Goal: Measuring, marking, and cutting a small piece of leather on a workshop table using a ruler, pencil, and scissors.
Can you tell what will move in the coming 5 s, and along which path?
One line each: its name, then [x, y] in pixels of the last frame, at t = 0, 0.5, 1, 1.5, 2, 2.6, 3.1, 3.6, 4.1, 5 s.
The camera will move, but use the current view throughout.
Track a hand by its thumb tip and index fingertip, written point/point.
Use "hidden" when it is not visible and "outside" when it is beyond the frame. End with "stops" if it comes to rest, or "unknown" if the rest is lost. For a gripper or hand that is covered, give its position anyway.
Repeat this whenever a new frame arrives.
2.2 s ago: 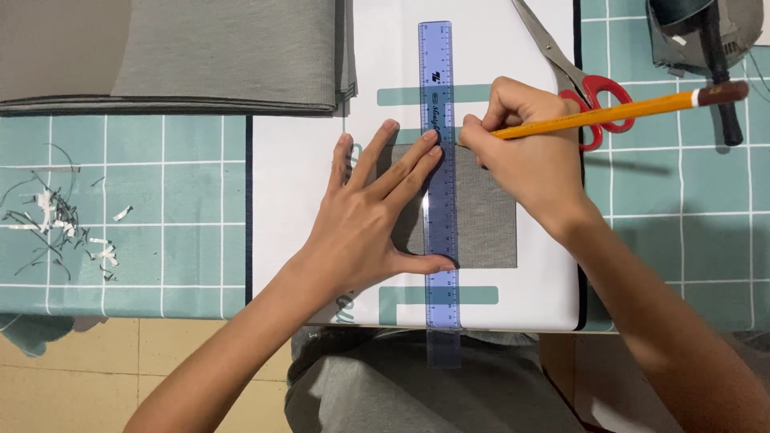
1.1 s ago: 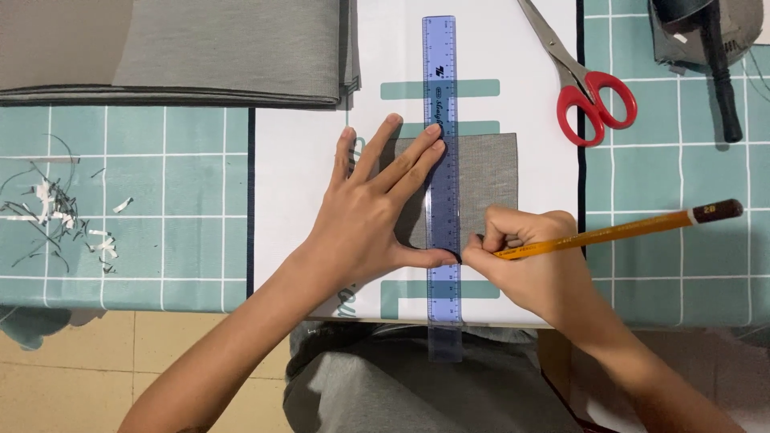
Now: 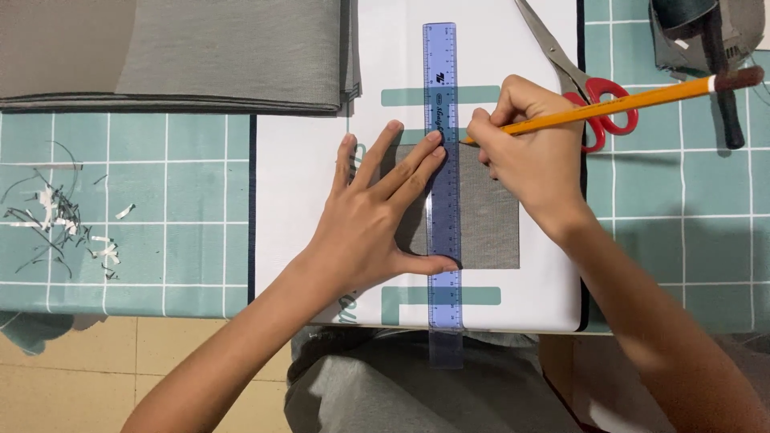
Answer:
blue transparent ruler: [444, 195] [444, 195] [444, 195] [444, 195] [444, 195] [390, 215] [362, 235] [362, 237] [376, 215] [193, 73]
yellow pencil: [611, 107] [612, 112] [614, 143] [605, 242] [584, 87] [700, 245] [583, 243] [602, 221] stops
left hand: [458, 268]/[440, 149] [458, 268]/[441, 149] [458, 270]/[441, 149] [457, 270]/[442, 150] [457, 271]/[441, 150] [409, 277]/[383, 166] [365, 256]/[344, 187] [406, 333]/[366, 238] [298, 358]/[326, 310] [424, 232]/[399, 120]
right hand: [475, 111]/[503, 136] [472, 111]/[499, 137] [475, 145]/[505, 170] [475, 244]/[506, 268] [465, 150]/[488, 166] [601, 144]/[589, 137] [568, 165]/[541, 160] [541, 224]/[538, 194] [568, 225]/[572, 200] [590, 110]/[598, 72]

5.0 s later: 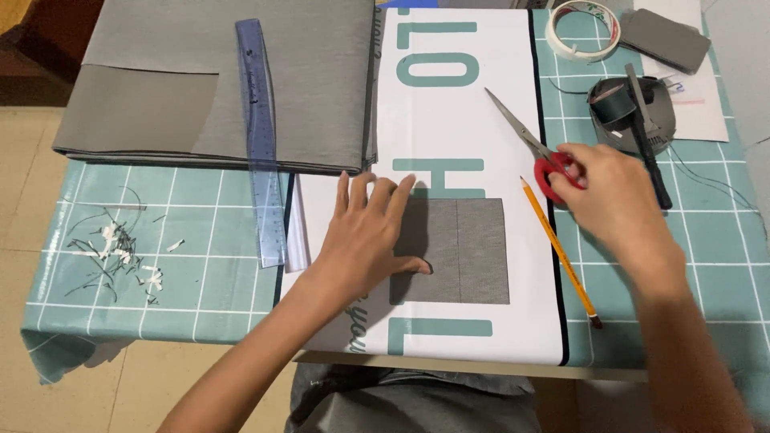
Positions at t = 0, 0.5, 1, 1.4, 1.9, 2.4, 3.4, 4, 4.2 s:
red-handled scissors: [540, 149] [609, 81] [607, 121] [657, 121] [642, 207] [504, 293] [487, 272] stops
larger gray leather piece: [448, 250] [449, 252] [473, 175] [489, 163] [441, 119] [457, 133] [461, 152] stops
left hand: [427, 271]/[409, 178] [427, 252]/[417, 203] [446, 155]/[441, 144] [466, 186]/[453, 151] [414, 143]/[401, 110] [449, 183]/[410, 122] [454, 205]/[415, 128] stops
right hand: [554, 176]/[559, 150] [590, 152]/[584, 108] [526, 180]/[553, 150] [543, 159]/[583, 144] [585, 262]/[555, 241] [468, 358]/[480, 315] [461, 333]/[468, 298] [458, 337]/[471, 301] [457, 337]/[471, 305]

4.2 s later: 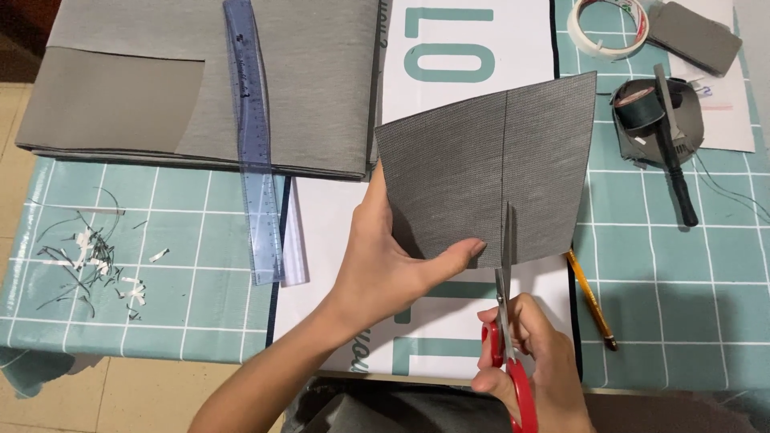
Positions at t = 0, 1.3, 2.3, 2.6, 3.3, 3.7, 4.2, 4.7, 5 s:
larger gray leather piece: [484, 178] [488, 184] [482, 181] [481, 181] [480, 181] [474, 179] [475, 191] [469, 197] [475, 200]
left hand: [479, 236]/[437, 145] [482, 244]/[442, 149] [480, 242]/[438, 142] [480, 242]/[437, 144] [480, 243]/[440, 148] [471, 212]/[445, 210] [469, 215]/[425, 235] [469, 219]/[436, 241] [476, 220]/[435, 248]
right hand: [473, 373]/[483, 328] [486, 390]/[482, 326] [468, 372]/[484, 334] [468, 370]/[489, 336] [462, 367]/[488, 332] [452, 365]/[488, 335] stops

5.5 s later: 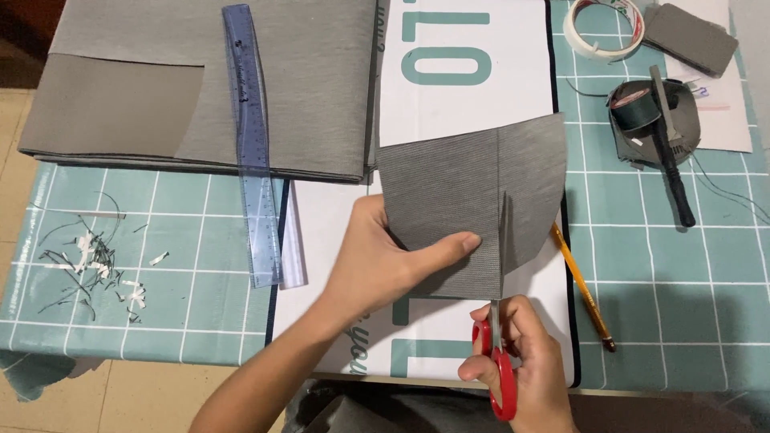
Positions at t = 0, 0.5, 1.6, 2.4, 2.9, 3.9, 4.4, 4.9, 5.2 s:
red-handled scissors: [497, 301] [494, 305] [497, 301] [501, 295] [501, 295] [498, 290] [499, 288] [503, 281] [501, 278]
larger gray leather piece: [469, 210] [466, 228] [464, 237] [464, 247] [457, 245] [452, 257] [448, 264] stops
left hand: [475, 235]/[439, 247] [464, 216]/[407, 245] [470, 223]/[442, 243] [473, 228]/[467, 229] [476, 230]/[450, 247] [478, 220]/[407, 252] [478, 225]/[407, 247] [484, 230]/[410, 250] [482, 229]/[414, 250]
right hand: [451, 358]/[478, 325] [455, 375]/[480, 334] [454, 364]/[486, 339] [449, 353]/[477, 324] [454, 357]/[493, 343] [448, 353]/[481, 335] [452, 348]/[484, 333] [455, 337]/[477, 308] [453, 339]/[477, 307]

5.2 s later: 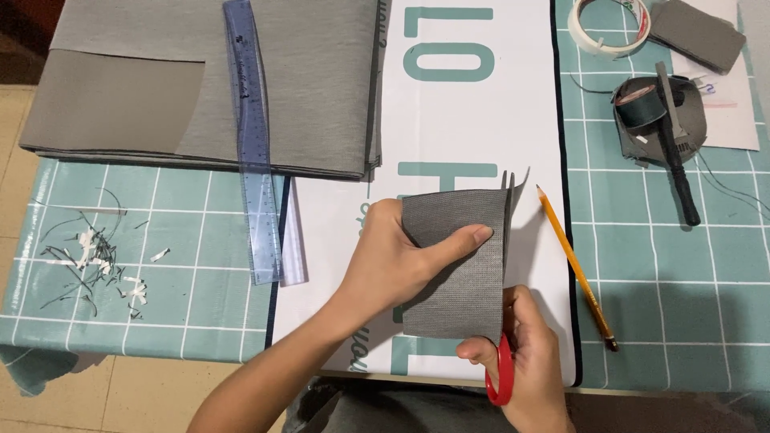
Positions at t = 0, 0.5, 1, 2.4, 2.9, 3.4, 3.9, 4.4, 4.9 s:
red-handled scissors: [504, 277] [506, 272] [509, 265] [501, 268] [500, 265] [500, 236] [643, 215] [633, 192] [518, 173]
larger gray leather piece: [454, 265] [455, 265] [457, 265] [448, 275] [446, 275] [399, 225] [424, 213] [415, 184] [423, 224]
left hand: [485, 227]/[416, 248] [487, 230]/[429, 253] [490, 234]/[431, 255] [483, 218]/[435, 257] [483, 218]/[425, 255] [422, 170]/[383, 218] [429, 206]/[426, 172] [422, 187]/[396, 135] [425, 220]/[416, 143]
right hand: [455, 337]/[479, 305] [456, 331]/[485, 309] [462, 323]/[490, 310] [452, 335]/[485, 317] [454, 331]/[488, 323] [509, 251]/[467, 270] [585, 248]/[589, 243] [605, 225]/[644, 202] [506, 224]/[545, 174]

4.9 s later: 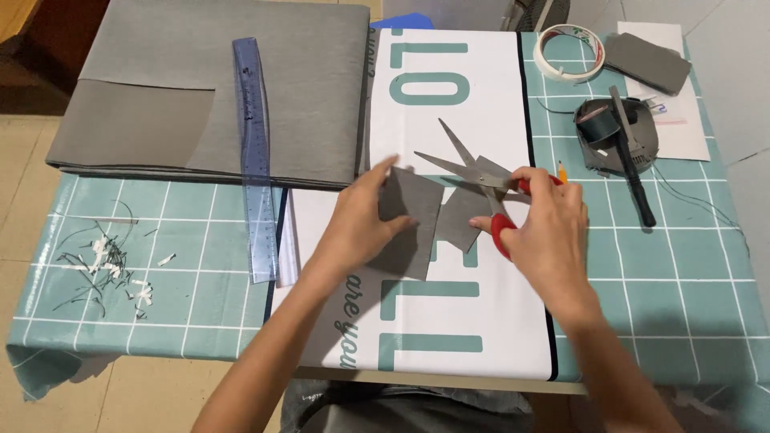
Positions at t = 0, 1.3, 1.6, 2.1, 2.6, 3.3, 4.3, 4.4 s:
blue transparent ruler: [255, 159] [255, 159] [255, 159] [255, 159] [255, 159] [262, 162] [418, 248] [417, 248]
yellow pencil: [563, 176] [563, 176] [563, 176] [563, 176] [563, 176] [577, 237] [591, 228] [595, 225]
red-handled scissors: [491, 183] [478, 151] [475, 122] [548, 137] [540, 183] [531, 186] stops
larger gray leather piece: [403, 224] [412, 252] [412, 252] [412, 252] [432, 261] stops
narrow gray leather strip: [469, 210] [472, 207] [471, 174] [464, 142] stops
left hand: [406, 223]/[397, 155] [375, 327]/[380, 315] [352, 319]/[351, 302] [269, 235]/[219, 210] [448, 317]/[443, 285] [283, 237]/[258, 214] [425, 340]/[408, 295] [418, 324]/[403, 280]
right hand: [481, 227]/[512, 182] [482, 204]/[506, 156] [476, 175]/[500, 129] [521, 159]/[571, 154] [550, 211]/[552, 193] [590, 232]/[592, 239] [611, 269]/[595, 267] [594, 284]/[576, 275]

